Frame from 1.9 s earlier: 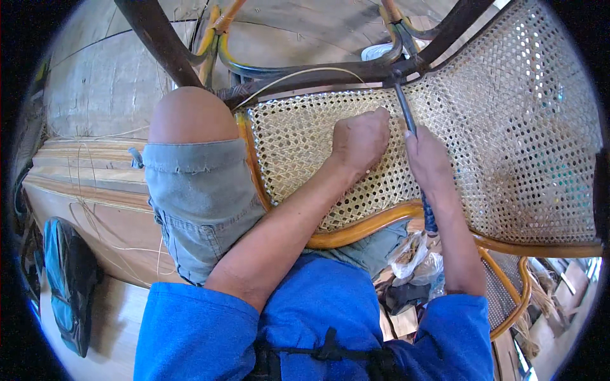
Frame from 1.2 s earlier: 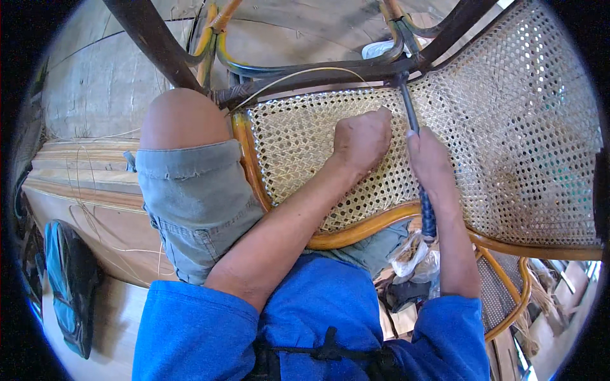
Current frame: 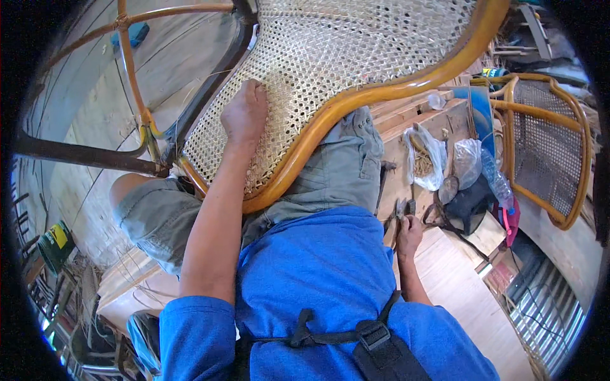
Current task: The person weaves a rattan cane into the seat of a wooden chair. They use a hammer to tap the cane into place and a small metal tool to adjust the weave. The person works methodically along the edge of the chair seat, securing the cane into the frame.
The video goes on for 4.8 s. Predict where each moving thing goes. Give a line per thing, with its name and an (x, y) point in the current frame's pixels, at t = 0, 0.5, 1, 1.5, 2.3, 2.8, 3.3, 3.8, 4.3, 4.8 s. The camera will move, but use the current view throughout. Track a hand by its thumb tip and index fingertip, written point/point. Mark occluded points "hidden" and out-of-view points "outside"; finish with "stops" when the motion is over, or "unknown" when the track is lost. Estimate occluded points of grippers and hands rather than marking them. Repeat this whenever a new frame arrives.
metal cutters with dark wrapped handles: (403, 215) (413, 211) (298, 18) (254, 21) (259, 22) (253, 22) (399, 141) hidden hidden hidden
left hand: (259, 89)/(255, 85) (260, 88)/(260, 90) (269, 87)/(268, 89) (268, 87)/(267, 90) (265, 85)/(265, 90) (268, 86)/(266, 88) (262, 82)/(263, 87) (218, 83)/(259, 66) (222, 87)/(266, 64) (247, 74)/(272, 67)
right hand: (405, 217)/(406, 217) (409, 216)/(417, 206) (283, 3)/outside (240, 10)/(248, 9) (246, 11)/(256, 8) outside/(254, 1) (381, 135)/(391, 148) (397, 141)/(397, 138) (259, 89)/(250, 84) (270, 67)/(266, 66)

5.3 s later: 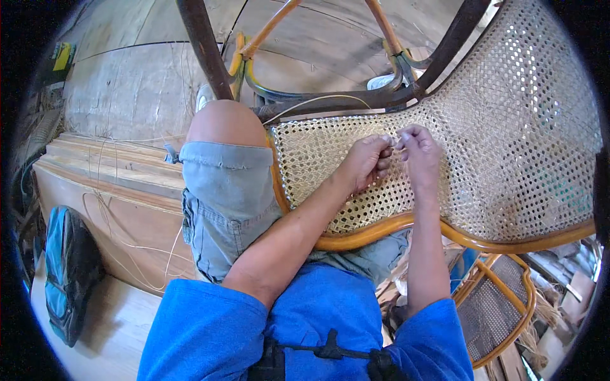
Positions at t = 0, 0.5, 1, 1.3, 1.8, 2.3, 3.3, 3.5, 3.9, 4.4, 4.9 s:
single small rattan peg: (396, 143) (401, 111) (400, 113) (396, 113) (395, 113) hidden hidden hidden hidden hidden hidden
left hand: (389, 138)/(391, 146) (391, 140)/(395, 149) (392, 140)/(394, 148) (392, 140)/(394, 149) (392, 139)/(396, 149) (393, 140)/(396, 150) (397, 139)/(400, 148) (398, 140)/(401, 149) (398, 141)/(402, 149) (398, 142)/(402, 149) (409, 159)/(404, 170)
right hand: (403, 135)/(401, 132) (404, 109)/(402, 106) (403, 110)/(401, 106) (398, 110)/(398, 106) (401, 113)/(397, 109) (400, 111)/(398, 110) (398, 112)/(398, 107) (401, 114)/(399, 109) (402, 113)/(401, 112) (401, 112)/(400, 113) (411, 113)/(409, 103)

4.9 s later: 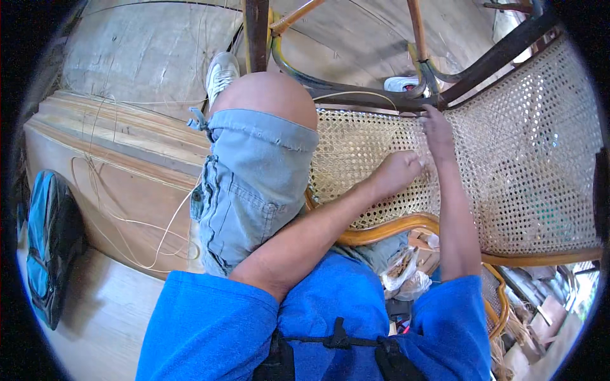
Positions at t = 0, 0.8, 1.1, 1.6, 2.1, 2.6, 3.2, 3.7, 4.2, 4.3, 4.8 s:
hammer with dark blue wrapped handle: hidden hidden (410, 272) (434, 173) (439, 163) (430, 171) (432, 174) (431, 168) (441, 178) (446, 180) (449, 179)
left hand: (422, 162)/(414, 171) (411, 164)/(402, 166) (414, 164)/(407, 166) (417, 162)/(407, 165) (417, 161)/(407, 165) (418, 163)/(408, 165) (416, 161)/(406, 165) (416, 161)/(407, 165) (419, 185)/(410, 183) (415, 200)/(409, 196) (421, 190)/(412, 190)
right hand: (426, 118)/(425, 108) (359, 264)/(361, 264) (416, 264)/(414, 262) (428, 173)/(433, 180) (434, 158)/(437, 164) (426, 169)/(431, 172) (429, 171)/(431, 175) (428, 168)/(432, 173) (437, 176)/(438, 180) (441, 179)/(443, 182) (447, 180)/(448, 179)

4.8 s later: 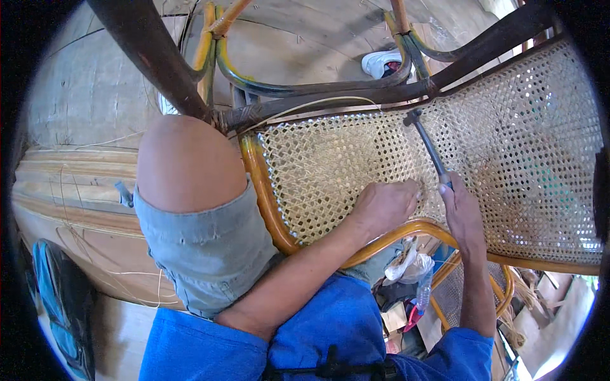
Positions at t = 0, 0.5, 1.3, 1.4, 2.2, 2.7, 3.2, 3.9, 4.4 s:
hammer with dark blue wrapped handle: (446, 181) (443, 171) (445, 174) (443, 172) (418, 271) (392, 267) (369, 263) (369, 263) hidden
thin metal awl: hidden hidden hidden hidden hidden (365, 273) (365, 273) (380, 281) (458, 207)
left hand: (414, 197)/(404, 196) (415, 195)/(406, 193) (417, 191)/(406, 191) (417, 190)/(406, 191) (412, 184)/(404, 180) (402, 177)/(392, 171) (401, 175)/(394, 168) (406, 180)/(398, 174) (415, 169)/(399, 180)
right hand: (443, 184)/(445, 179) (443, 175)/(444, 171) (442, 179)/(446, 170) (440, 178)/(445, 168) (399, 276)/(403, 277) (344, 277)/(345, 275) (366, 280)/(368, 279) (374, 286)/(375, 284) (452, 199)/(457, 196)

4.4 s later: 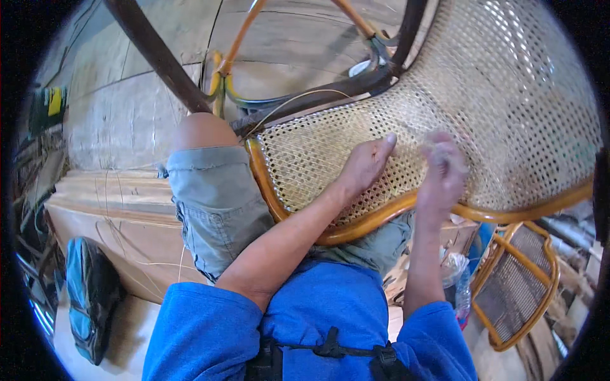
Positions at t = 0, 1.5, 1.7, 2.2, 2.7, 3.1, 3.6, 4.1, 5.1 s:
thin metal awl: (438, 154) (404, 104) (392, 110) (382, 133) (374, 132) (371, 141) (371, 120) stops
left hand: (393, 137)/(388, 157) (398, 150)/(395, 151) (400, 151)/(396, 152) (370, 128)/(376, 132) (362, 131)/(366, 134) (360, 132)/(363, 134) (351, 127)/(353, 126) stops
right hand: (432, 150)/(434, 144) (405, 104)/(413, 107) (387, 107)/(394, 108) (379, 119)/(377, 124) (370, 118)/(369, 122) (368, 119)/(365, 121) (364, 115)/(366, 121) (369, 113)/(366, 117) (368, 112)/(363, 117)

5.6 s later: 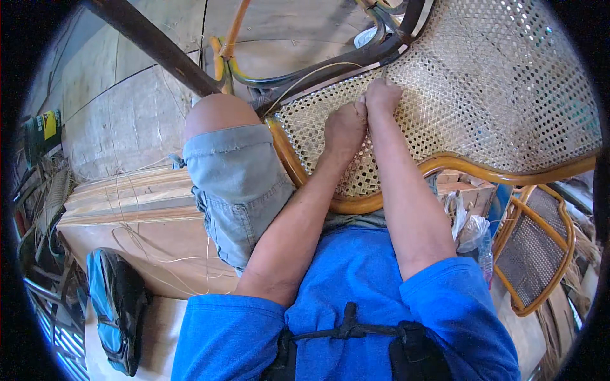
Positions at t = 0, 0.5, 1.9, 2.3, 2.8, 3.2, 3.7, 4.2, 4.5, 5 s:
thin metal awl: (384, 78) (379, 92) (453, 53) (413, 38) (405, 36) (406, 36) (395, 35) (410, 42) (404, 42) (398, 45)
left hand: (362, 99)/(357, 116) (370, 105)/(362, 116) (383, 125)/(375, 128) (387, 121)/(377, 127) (387, 120)/(378, 128) (388, 121)/(379, 127) stops
right hand: (377, 78)/(370, 83) (384, 78)/(378, 88) (441, 48)/(430, 57) (404, 33)/(399, 45) (392, 37)/(391, 47) (393, 42)/(390, 50) outside/(385, 4) (441, 1)/(433, 22) (436, 4)/(428, 25) (428, 15)/(420, 33)

